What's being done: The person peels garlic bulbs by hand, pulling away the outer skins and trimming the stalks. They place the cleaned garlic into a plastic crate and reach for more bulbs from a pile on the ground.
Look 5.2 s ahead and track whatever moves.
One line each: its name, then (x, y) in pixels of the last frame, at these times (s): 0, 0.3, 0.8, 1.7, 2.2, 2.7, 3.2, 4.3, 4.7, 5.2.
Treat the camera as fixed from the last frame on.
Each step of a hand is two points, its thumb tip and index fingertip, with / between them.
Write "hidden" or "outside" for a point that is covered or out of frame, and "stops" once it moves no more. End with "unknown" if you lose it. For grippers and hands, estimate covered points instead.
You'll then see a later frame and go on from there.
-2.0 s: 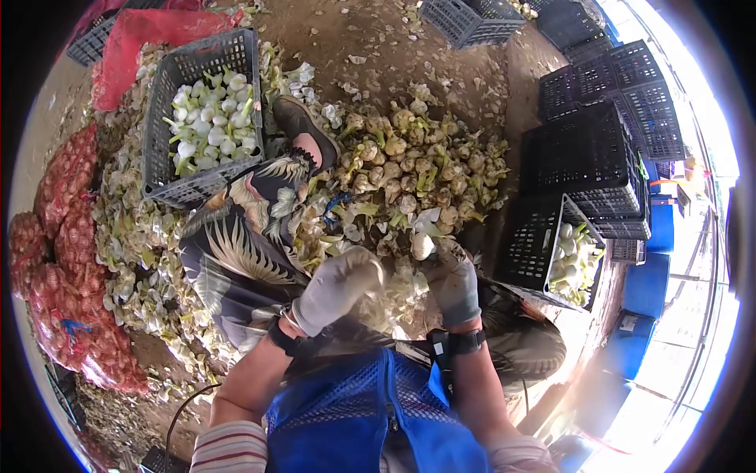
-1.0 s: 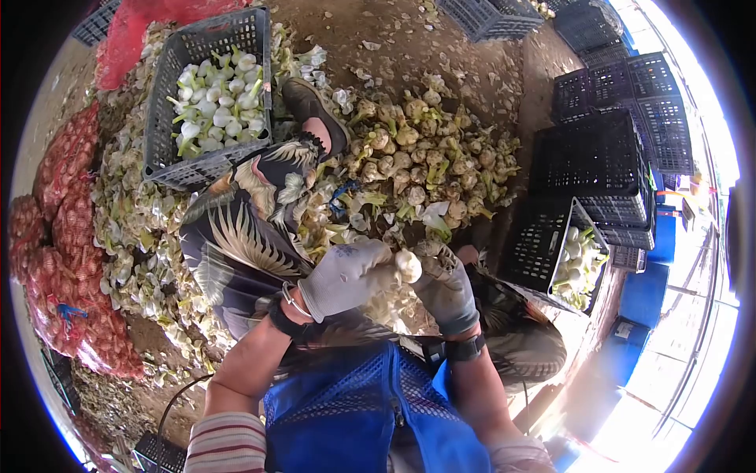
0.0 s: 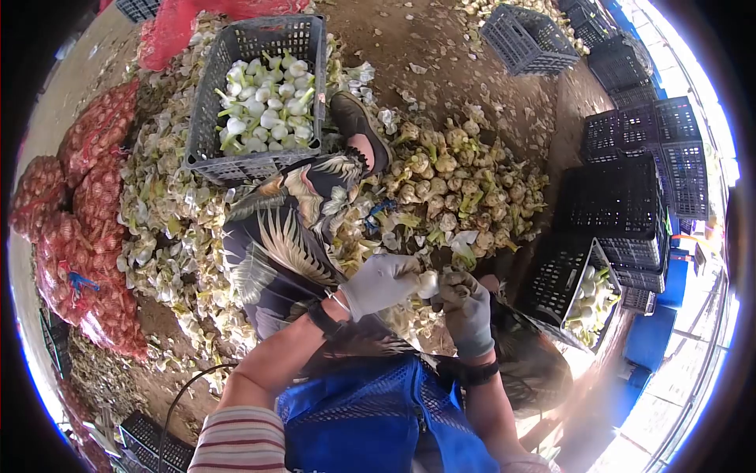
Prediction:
garlic bulb: (426, 284) (422, 213) hidden hidden hidden hidden hidden hidden hidden hidden
garlic bulb with green stalk: hidden hidden hidden hidden (413, 233) (424, 255) (432, 280) (538, 287) hidden hidden
garlic bulb with green stalk: hidden hidden hidden hidden hidden hidden hidden hidden (420, 189) (403, 231)
left hand: (411, 282)/(414, 279) (411, 269)/(410, 276) (397, 232)/(399, 238) (370, 215)/(368, 208) (406, 248)/(402, 223) (424, 270)/(434, 239) (432, 259)/(441, 267) (437, 286)/(434, 277) (400, 233)/(401, 228) (409, 227)/(404, 221)
right hand: (448, 289)/(444, 283) (458, 237)/(450, 205) (451, 236)/(455, 238) (417, 237)/(413, 224) (413, 236)/(417, 220) (444, 270)/(439, 251) (456, 285)/(460, 267) (542, 296)/(529, 276) (422, 194)/(430, 183) (411, 247)/(418, 213)

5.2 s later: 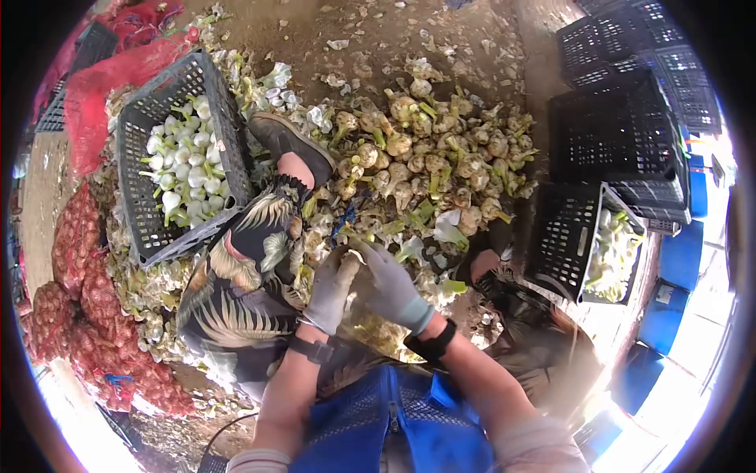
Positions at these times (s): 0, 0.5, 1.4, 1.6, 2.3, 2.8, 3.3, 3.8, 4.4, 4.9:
garlic bulb with green stalk: (352, 260) (370, 298) (407, 323) (413, 322) (415, 378) (455, 303) (432, 312) (438, 325) (436, 310) (427, 306)
left hand: (355, 258)/(354, 245) (385, 316)/(373, 278) (416, 335)/(409, 294) (417, 329)/(408, 289) (420, 384)/(434, 357) (411, 345)/(410, 332) (413, 318)/(421, 306) (417, 341)/(428, 332) (428, 324)/(428, 295) (421, 316)/(418, 287)
right hand: (368, 274)/(364, 235) (414, 298)/(400, 279) (431, 311)/(422, 298) (441, 318)/(429, 307) (427, 350)/(424, 341) (479, 301)/(478, 293) (454, 331)/(454, 322) (465, 308)/(460, 300) (481, 309)/(452, 304) (437, 311)/(424, 311)

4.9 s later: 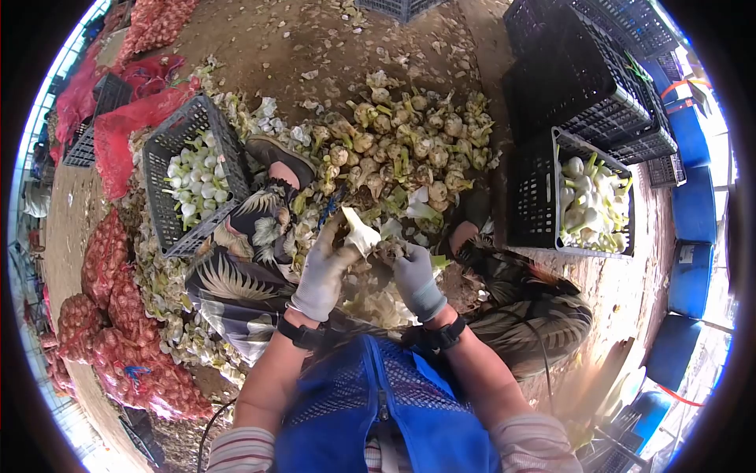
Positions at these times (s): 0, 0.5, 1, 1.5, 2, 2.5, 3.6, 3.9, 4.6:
garlic bulb with green stalk: (361, 236) (353, 243) (353, 243) (363, 247) (366, 245) (476, 181) hidden hidden hidden
unpeeled garlic bulb: hidden hidden hidden hidden hidden hidden (344, 230) (332, 237) (297, 255)
left hand: (354, 243)/(354, 223) (332, 236)/(341, 223) (344, 242)/(356, 232) (339, 230)/(360, 230) (342, 231)/(363, 230) (374, 220)/(391, 213) (348, 258)/(326, 222) (332, 269)/(307, 236) (305, 276)/(287, 241)
right hand: (383, 251)/(375, 255) (379, 251)/(371, 251) (374, 240)/(367, 257) (385, 261)/(384, 247) (386, 258)/(390, 243) (475, 225)/(486, 199) (361, 218)/(360, 221) (352, 229)/(350, 231) (348, 242)/(340, 232)

